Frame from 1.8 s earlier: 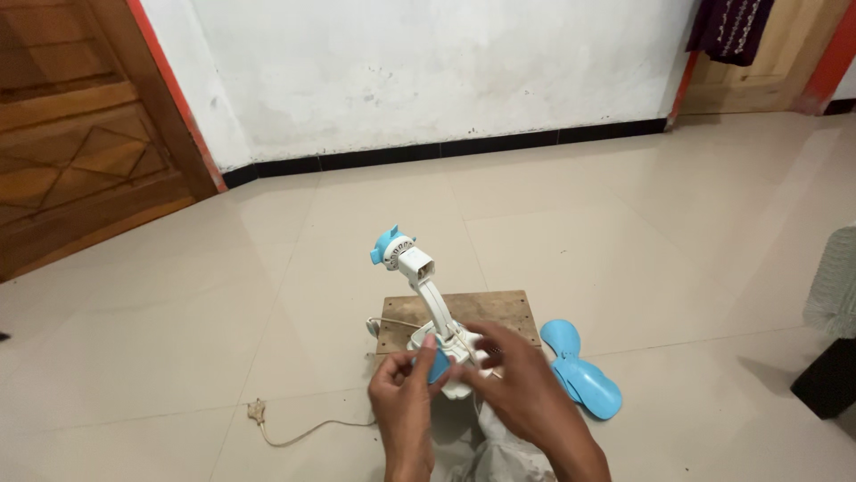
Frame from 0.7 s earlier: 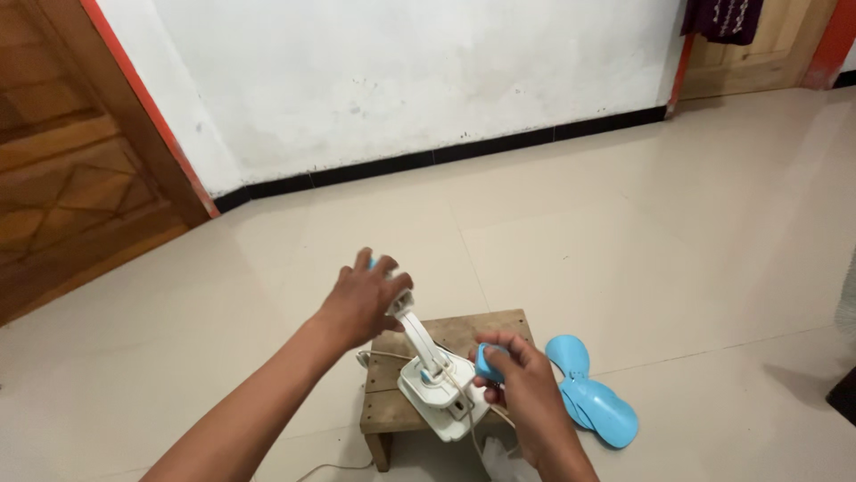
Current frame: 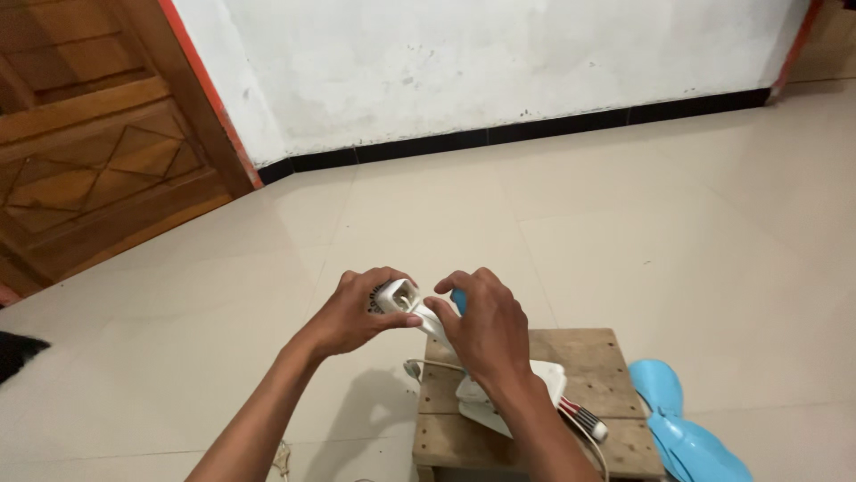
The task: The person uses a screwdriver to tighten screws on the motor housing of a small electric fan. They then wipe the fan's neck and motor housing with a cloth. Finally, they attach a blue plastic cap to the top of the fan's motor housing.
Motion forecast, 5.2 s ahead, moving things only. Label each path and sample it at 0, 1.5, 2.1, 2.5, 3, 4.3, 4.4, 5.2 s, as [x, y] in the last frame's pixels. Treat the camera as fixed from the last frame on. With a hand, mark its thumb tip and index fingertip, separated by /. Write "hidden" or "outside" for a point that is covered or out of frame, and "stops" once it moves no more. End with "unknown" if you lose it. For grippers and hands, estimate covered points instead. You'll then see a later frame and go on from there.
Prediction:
small white electric fan body: [435, 324] [411, 327] [406, 348] [403, 354] [403, 352] [472, 351] [475, 351] [489, 358]
square blue plastic cap: [459, 300] [433, 323] [428, 350] [431, 360] [435, 365] [534, 376] [541, 376] [540, 372]
left hand: [422, 324]/[412, 296] [411, 335]/[388, 314] [407, 366]/[392, 325] [405, 372]/[390, 329] [407, 373]/[394, 326] [461, 369]/[431, 314] [468, 370]/[439, 312] [470, 374]/[446, 317]
right hand: [429, 300]/[444, 291] [416, 319]/[404, 307] [408, 352]/[399, 344] [404, 356]/[411, 347] [407, 361]/[411, 349] [557, 362]/[521, 354] [563, 366]/[527, 355] [569, 361]/[521, 340]

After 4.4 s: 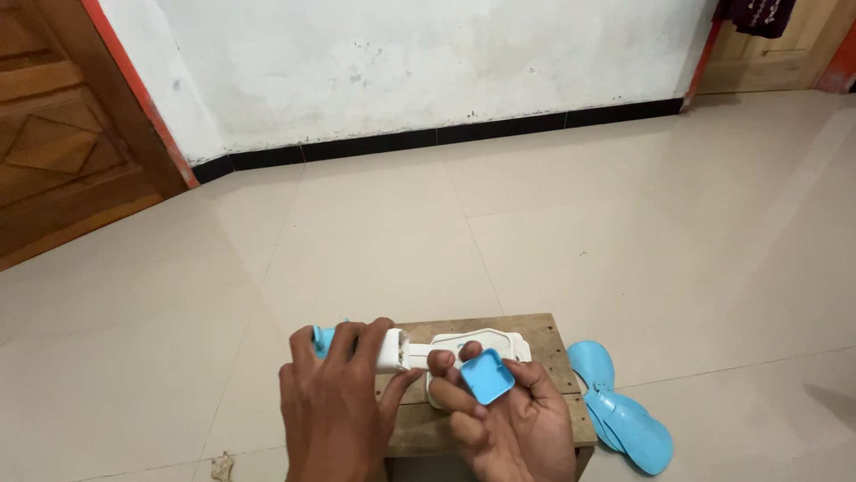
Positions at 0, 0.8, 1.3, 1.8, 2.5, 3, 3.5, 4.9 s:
small white electric fan body: [421, 356] [434, 361] [400, 363] [387, 384] [388, 394] [382, 402] [391, 399] [419, 383]
square blue plastic cap: [487, 376] [486, 373] [441, 380] [397, 402] [386, 434] hidden hidden hidden
left hand: [414, 376]/[382, 317] [417, 380]/[391, 322] [369, 389]/[349, 356] [343, 419]/[336, 386] [335, 431]/[330, 400] [357, 432]/[357, 385] [350, 428]/[325, 335] [211, 307]/[279, 321]
right hand: [508, 365]/[473, 357] [513, 359]/[466, 342] [458, 370]/[430, 349] [381, 411]/[378, 396] [374, 429]/[359, 410] [368, 449]/[392, 375] [380, 425]/[400, 389] [402, 405]/[423, 370]

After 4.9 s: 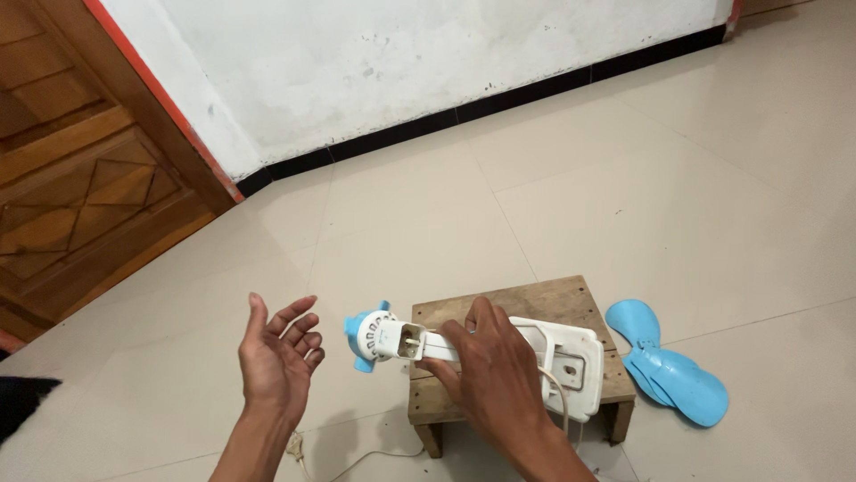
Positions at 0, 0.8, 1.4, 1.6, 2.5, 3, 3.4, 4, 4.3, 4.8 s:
small white electric fan body: [441, 348] [480, 322] [490, 320] [492, 323] [493, 321] [502, 325] [502, 327] [494, 327] [501, 323] [503, 318]
square blue plastic cap: hidden [505, 333] [515, 331] [518, 332] [520, 329] [525, 334] [526, 333] [527, 329] stops
left hand: [252, 295]/[314, 303] [346, 304]/[406, 306] [344, 259]/[380, 260] [346, 234]/[381, 234] [405, 278]/[411, 274] [397, 257]/[410, 306] [363, 256]/[393, 290] [400, 277]/[391, 249] [418, 265]/[407, 257] [434, 264]/[430, 272]
right hand: [427, 369]/[444, 335] [455, 336]/[470, 304] [463, 333]/[481, 304] [466, 337]/[480, 310] [468, 333]/[487, 311] [469, 338]/[487, 317] [471, 337]/[490, 316] stops

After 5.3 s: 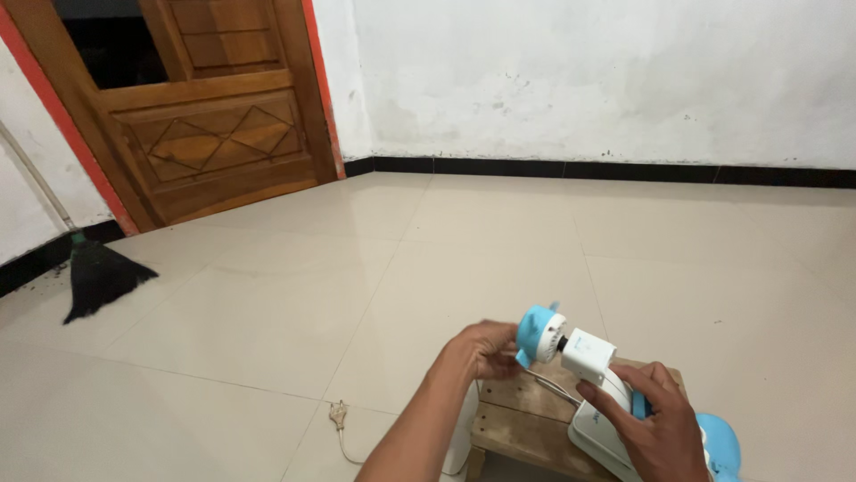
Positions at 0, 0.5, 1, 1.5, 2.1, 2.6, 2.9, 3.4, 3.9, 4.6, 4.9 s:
left hand: [538, 329]/[535, 337] [542, 307]/[536, 321] [511, 323]/[491, 319] [532, 363]/[519, 320] [526, 349]/[534, 324] [546, 295]/[530, 324] [560, 332]/[548, 307] [551, 354]/[554, 303] [524, 283]/[526, 323] [515, 279]/[532, 341] [502, 278]/[516, 324]
right hand: [581, 389]/[599, 372] [582, 388]/[604, 373] [586, 390]/[605, 374] [583, 389]/[602, 374] [593, 396]/[606, 383] [590, 399]/[605, 376] [589, 395]/[605, 375] [590, 397]/[606, 383] stops

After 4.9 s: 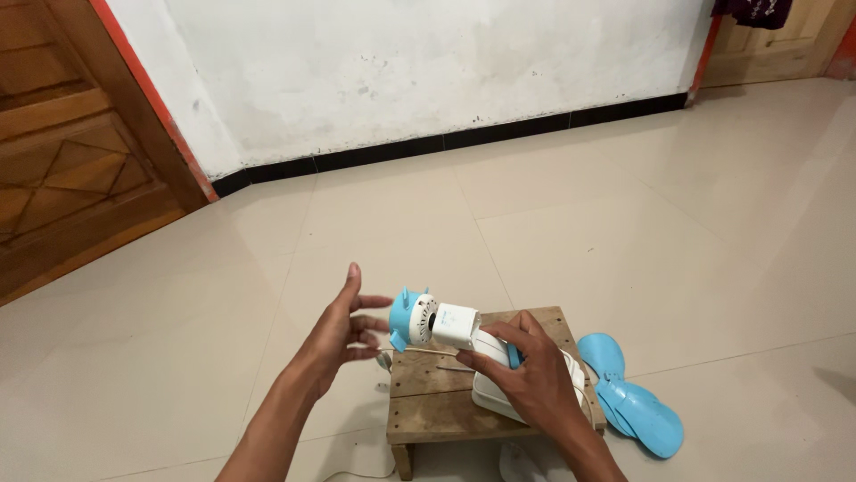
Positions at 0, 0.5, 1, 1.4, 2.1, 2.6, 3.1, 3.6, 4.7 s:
small white electric fan body: [490, 348] [489, 347] [487, 345] [476, 338] [419, 348] [415, 352] [411, 350] [413, 345] [426, 347]
square blue plastic cap: [514, 355] [513, 353] [511, 354] [500, 351] [447, 338] [437, 326] [429, 331] [430, 326] [442, 335]
left hand: [353, 268]/[389, 307] [352, 271]/[399, 319] [359, 268]/[388, 303] [461, 301]/[442, 298] [413, 377]/[390, 313] [411, 372]/[386, 326] [411, 373]/[383, 326] [417, 371]/[382, 326] [432, 363]/[397, 320]
right hand: [460, 359]/[477, 340] [462, 356]/[477, 340] [458, 357]/[475, 336] [451, 347]/[466, 324] [438, 357]/[449, 320] [420, 341]/[430, 294] [418, 351]/[421, 307] [424, 348]/[430, 304] [445, 359]/[440, 318]

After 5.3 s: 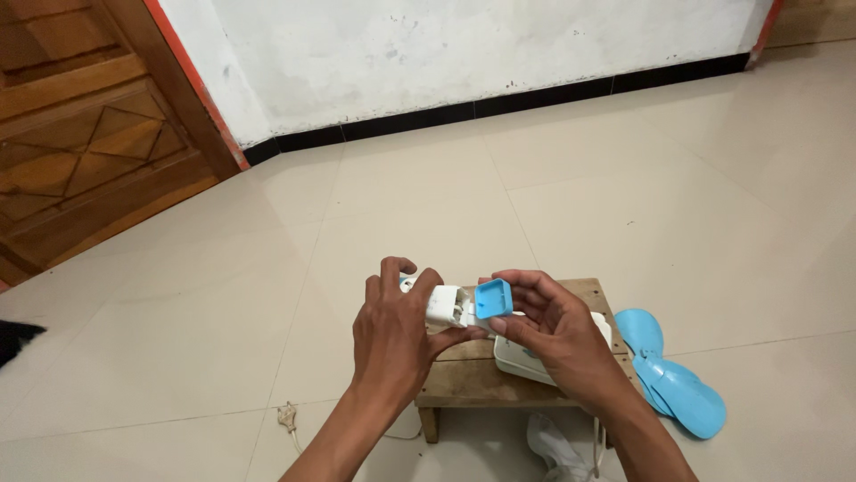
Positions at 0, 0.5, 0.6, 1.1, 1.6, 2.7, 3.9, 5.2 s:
small white electric fan body: [471, 317] [479, 313] [479, 314] [483, 314] [487, 315] [493, 317] [502, 314] [507, 315]
square blue plastic cap: [494, 299] [504, 293] [500, 295] [503, 291] [524, 293] [545, 291] [515, 290] [525, 286]
left hand: [480, 335]/[435, 288] [482, 333]/[437, 287] [480, 335]/[440, 286] [483, 336]/[447, 287] [483, 333]/[443, 285] [486, 336]/[444, 288] [504, 338]/[467, 280] [499, 337]/[479, 272]
right hand: [497, 320]/[494, 280] [503, 313]/[503, 273] [499, 317]/[497, 274] [506, 312]/[502, 269] [539, 300]/[516, 276] [579, 272]/[519, 285] [529, 293]/[506, 276] [545, 291]/[518, 273]

